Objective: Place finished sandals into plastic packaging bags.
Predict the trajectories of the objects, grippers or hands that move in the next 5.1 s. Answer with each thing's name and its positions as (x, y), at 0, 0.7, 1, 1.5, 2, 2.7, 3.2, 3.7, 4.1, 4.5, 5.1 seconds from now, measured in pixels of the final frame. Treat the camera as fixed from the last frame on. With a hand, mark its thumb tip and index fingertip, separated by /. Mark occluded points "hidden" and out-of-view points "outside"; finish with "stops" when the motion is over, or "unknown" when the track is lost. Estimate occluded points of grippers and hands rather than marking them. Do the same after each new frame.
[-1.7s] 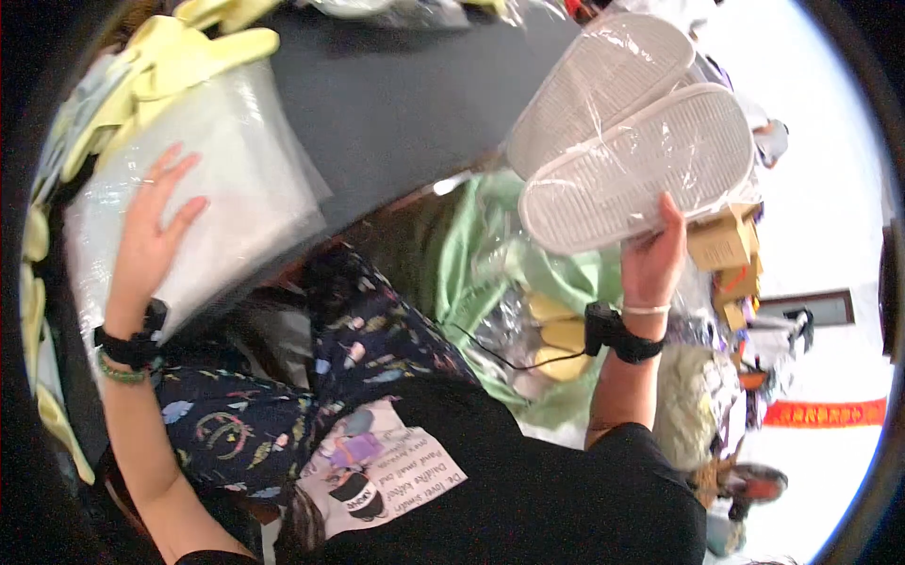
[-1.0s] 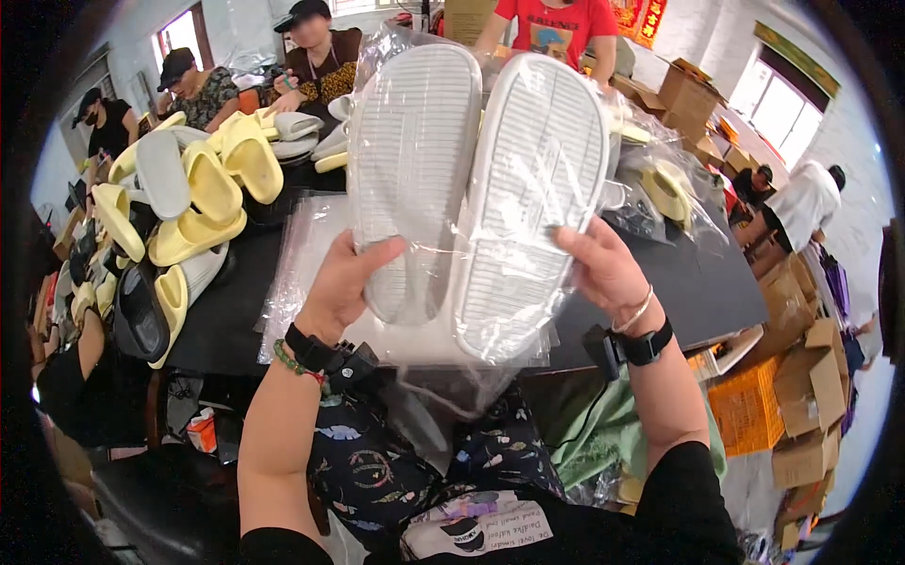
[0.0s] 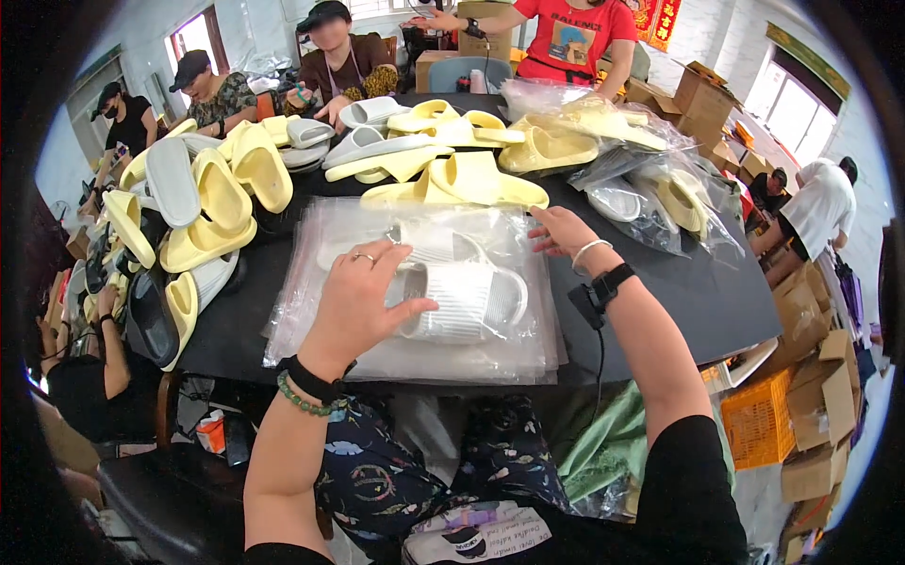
white ribbed sandal: (438, 301) (427, 305) (428, 315) (428, 315) (428, 315) (423, 320) (409, 318) (354, 310) (340, 310) (255, 289) (202, 187)
white ribbed sandal: (420, 246) (403, 251) (403, 251) (403, 251) (403, 251) (416, 249) (408, 248) (351, 244) (341, 248) (248, 221) (146, 110)
clear plastic bag: (431, 275) (418, 275) (418, 285) (419, 287) (426, 285) (429, 288) (431, 291) (425, 291) (427, 293) (423, 292) (420, 301)
left hand: (427, 317)/(410, 254) (401, 331)/(417, 284) (374, 269)/(370, 254) (332, 260)/(307, 232) (302, 236)/(310, 229) (380, 300)/(395, 256) (397, 295)/(404, 264) (348, 280)/(351, 261) (334, 278)/(338, 253) (240, 257)/(243, 234) (155, 169)/(151, 148)
right hand: (531, 208)/(532, 222) (518, 222)/(524, 201) (512, 272)/(513, 192) (536, 341)/(511, 247) (530, 341)/(511, 251) unknown

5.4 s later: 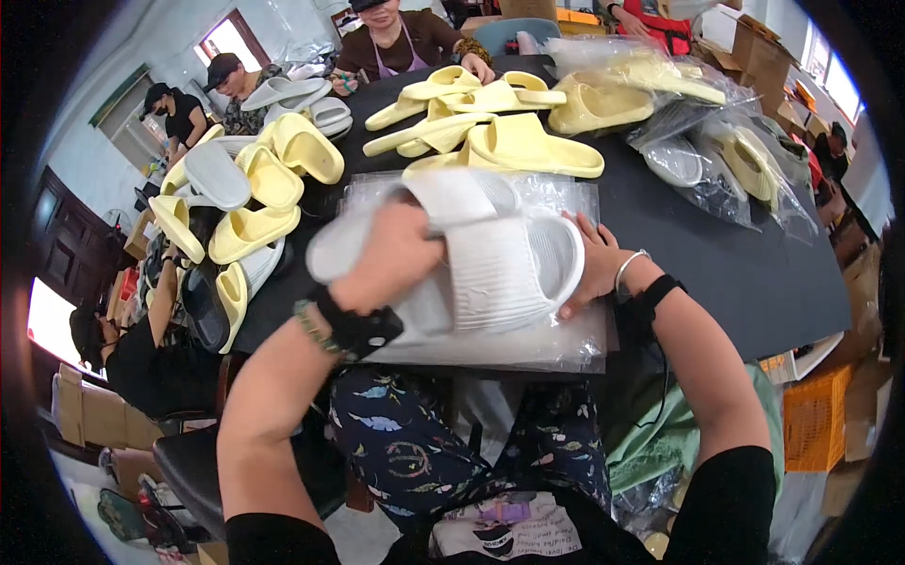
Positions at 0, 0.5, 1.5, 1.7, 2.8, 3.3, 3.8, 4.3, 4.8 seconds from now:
white ribbed sandal: (474, 280) (413, 263) (402, 298) (399, 298) (240, 85) (199, 161) (222, 159) (234, 161) (235, 165)
white ribbed sandal: (431, 209) (381, 215) (374, 247) (370, 251) (354, 138) (243, 116) stops
left hand: (445, 241)/(449, 225) (392, 238)/(387, 232) (348, 321)/(318, 275) (348, 368)/(332, 296) (231, 150)/(228, 150) (205, 174)/(215, 185) (217, 184)/(227, 190) (230, 210)/(231, 207) (250, 197)/(253, 205)

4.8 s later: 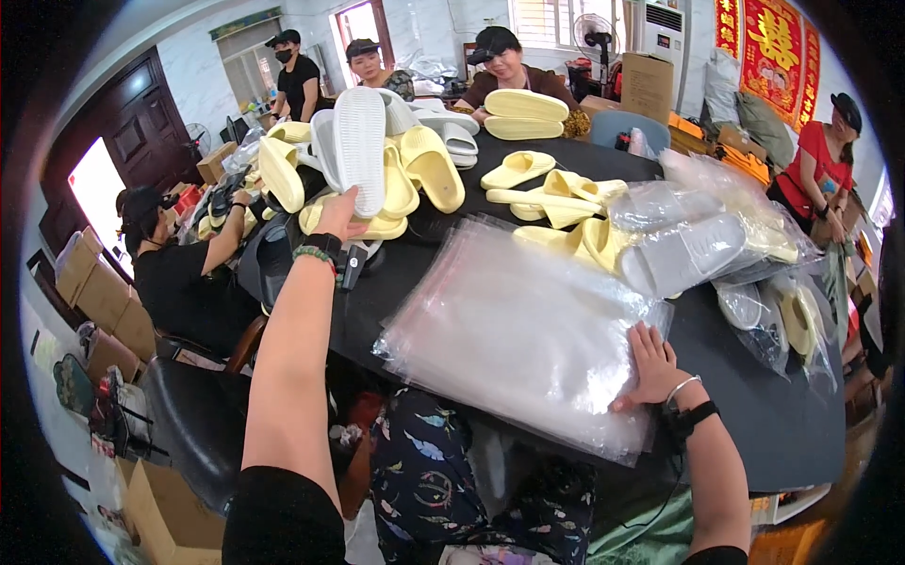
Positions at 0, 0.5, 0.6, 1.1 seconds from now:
left hand: (362, 187)/(359, 195) (560, 403)/(580, 353) (556, 413)/(583, 359) (542, 401)/(576, 352)

